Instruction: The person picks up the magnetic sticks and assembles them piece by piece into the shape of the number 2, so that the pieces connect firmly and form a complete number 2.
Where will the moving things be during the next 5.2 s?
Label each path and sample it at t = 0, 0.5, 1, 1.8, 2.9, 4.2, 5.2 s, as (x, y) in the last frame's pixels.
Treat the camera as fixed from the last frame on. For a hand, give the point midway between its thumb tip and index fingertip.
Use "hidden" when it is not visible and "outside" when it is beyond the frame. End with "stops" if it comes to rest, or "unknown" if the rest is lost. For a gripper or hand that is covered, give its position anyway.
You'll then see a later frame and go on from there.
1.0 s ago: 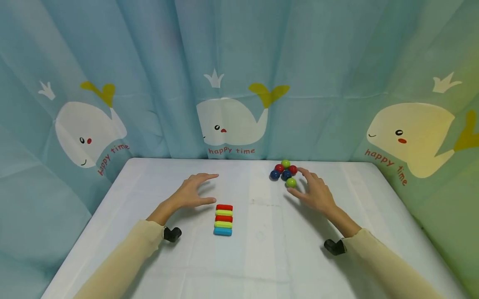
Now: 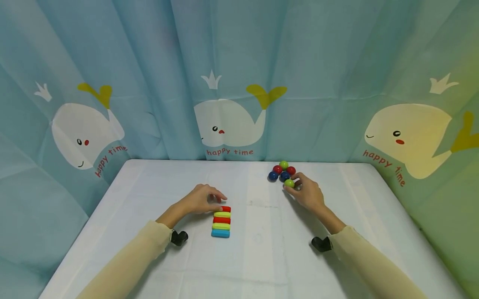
red magnetic stick: (223, 209) (223, 206) (224, 204) (244, 192) (263, 189) (272, 191) (273, 191)
green magnetic ball: (289, 184) (289, 186) (288, 186) (287, 187) (279, 190) (285, 192) (286, 192)
left hand: (234, 205) (233, 206) (233, 205) (254, 193) (273, 190) (281, 179) (276, 178)
right hand: (298, 184) (298, 185) (298, 185) (296, 188) (288, 191) (294, 192) (296, 193)

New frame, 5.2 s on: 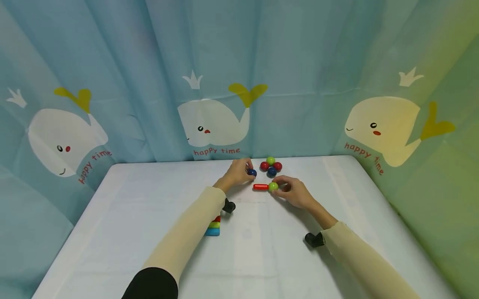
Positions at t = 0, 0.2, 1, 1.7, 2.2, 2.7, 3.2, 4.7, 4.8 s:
red magnetic stick: (260, 187) (260, 187) (260, 186) (255, 186) (238, 184) (229, 177) (228, 173) stops
green magnetic ball: (273, 187) (273, 187) (272, 186) (267, 186) (250, 184) (240, 177) (239, 172) hidden (239, 172)
dark blue magnetic ball: (252, 173) (248, 175) (248, 185) (243, 185) (227, 183) (217, 177) (216, 172) stops
left hand: (263, 174) (259, 176) (257, 187) (253, 187) (237, 184) (228, 177) (227, 173) stops
right hand: (282, 188) (282, 187) (280, 187) (276, 186) (259, 184) (249, 177) (247, 171) (235, 182) (232, 185)

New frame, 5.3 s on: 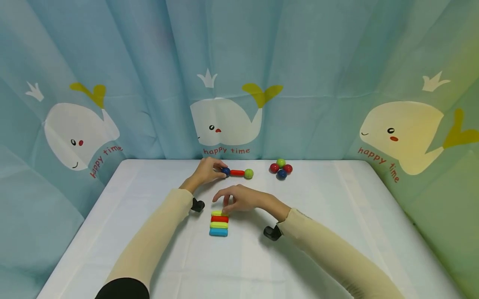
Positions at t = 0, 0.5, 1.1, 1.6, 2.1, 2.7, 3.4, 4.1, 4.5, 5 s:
yellow-green magnetic stick: (219, 213) (219, 213) (224, 211) (229, 210) (230, 212) (237, 202) (249, 192) (253, 180) stops
right hand: (228, 208) (226, 214) (231, 213) (237, 212) (237, 213) (245, 202) (258, 191) (262, 181) stops

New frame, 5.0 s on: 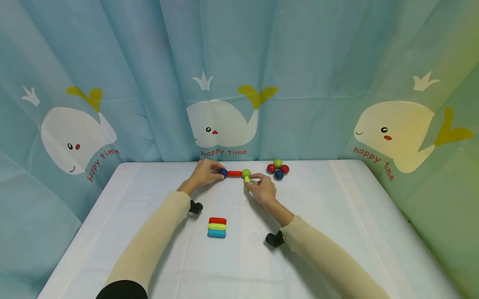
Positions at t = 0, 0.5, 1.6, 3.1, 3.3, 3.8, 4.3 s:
right hand: (256, 181) (256, 181) (256, 181) (275, 174) (284, 169) (296, 165) (296, 167)

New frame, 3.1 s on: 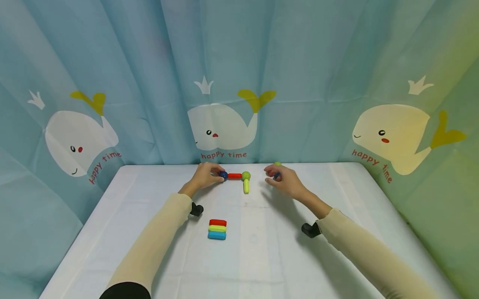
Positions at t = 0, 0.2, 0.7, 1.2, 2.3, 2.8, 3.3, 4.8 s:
red magnetic ball: (284, 171) (284, 171) (284, 171) (284, 171) (284, 170) (285, 172) (289, 176) (270, 193)
right hand: (275, 176) (283, 171) (296, 167) (295, 169) (294, 171) (295, 172) (299, 177) (279, 194)

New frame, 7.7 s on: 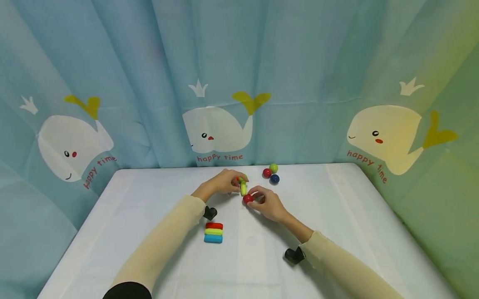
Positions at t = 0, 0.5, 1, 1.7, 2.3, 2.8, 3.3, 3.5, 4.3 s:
left hand: (254, 186) (255, 189) (254, 189) (253, 188) (253, 189) (253, 188) (250, 186) (244, 186) (223, 214)

